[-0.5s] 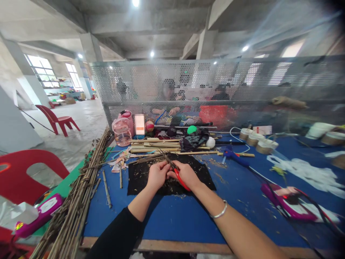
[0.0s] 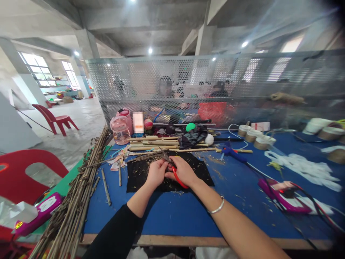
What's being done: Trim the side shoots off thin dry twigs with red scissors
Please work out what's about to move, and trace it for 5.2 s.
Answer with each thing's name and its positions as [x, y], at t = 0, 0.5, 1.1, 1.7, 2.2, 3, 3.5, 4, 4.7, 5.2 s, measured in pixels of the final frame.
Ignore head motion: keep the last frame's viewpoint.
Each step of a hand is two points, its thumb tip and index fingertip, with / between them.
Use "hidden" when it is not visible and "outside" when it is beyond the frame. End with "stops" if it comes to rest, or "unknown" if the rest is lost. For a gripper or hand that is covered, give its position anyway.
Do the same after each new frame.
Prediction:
left hand: [150, 162]/[153, 166] [150, 161]/[153, 163] [151, 163]/[154, 161] [148, 161]/[150, 157] [149, 161]/[152, 159] [147, 161]/[151, 161] [147, 160]/[150, 160] stops

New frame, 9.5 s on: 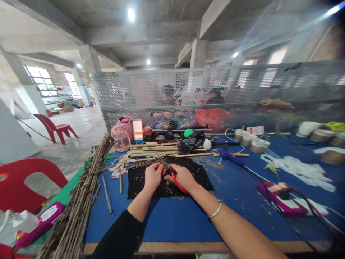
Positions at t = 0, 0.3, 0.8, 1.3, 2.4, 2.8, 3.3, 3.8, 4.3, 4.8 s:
red-handled scissors: [172, 173] [173, 173] [173, 172] [171, 173] [172, 174] [172, 174] [176, 169] [177, 167] [177, 167] [180, 165]
left hand: [145, 163]/[147, 165] [147, 162]/[147, 162] [145, 161]/[146, 164] [146, 164]/[148, 165] [147, 162]/[148, 165] [146, 163]/[146, 165] [141, 163]/[140, 165] [147, 164]/[140, 162] [151, 173]/[150, 173] [153, 170]/[157, 171]
right hand: [147, 175]/[148, 168] [148, 173]/[148, 167] [149, 174]/[149, 167] [145, 179]/[147, 165] [146, 181]/[147, 165] [146, 179]/[146, 165] [150, 169]/[152, 159] [152, 167]/[154, 159] [152, 169]/[152, 160] [153, 165]/[154, 158]

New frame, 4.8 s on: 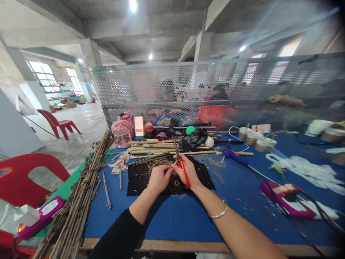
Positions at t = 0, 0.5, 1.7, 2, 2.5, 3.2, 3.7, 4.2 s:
red-handled scissors: [182, 164] [173, 172] [175, 172] [179, 167] [188, 168] [185, 169] [188, 169] [188, 162]
thin dry twig: [171, 167] [164, 164] [163, 163] [156, 157] hidden hidden hidden hidden
thin dry twig: hidden hidden hidden hidden hidden [151, 156] [175, 168] [178, 184]
left hand: [154, 168]/[157, 169] [146, 162]/[149, 164] [142, 161]/[145, 167] [136, 158]/[135, 157] [127, 162]/[128, 160] [128, 156]/[131, 156] [158, 178]/[156, 176] [163, 190]/[158, 186]
right hand: [154, 163]/[155, 156] [146, 178]/[147, 160] [149, 174]/[150, 170] [153, 169]/[155, 165] [163, 167]/[165, 161] [160, 169]/[163, 163] [160, 165]/[161, 159] [160, 163]/[161, 157]

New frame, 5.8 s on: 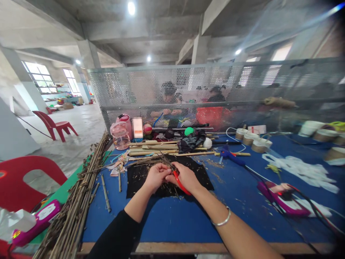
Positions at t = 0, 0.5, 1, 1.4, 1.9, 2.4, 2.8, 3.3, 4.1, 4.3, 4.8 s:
thin dry twig: [172, 178] [172, 177] [170, 177] [170, 176] [168, 172] [167, 169] stops

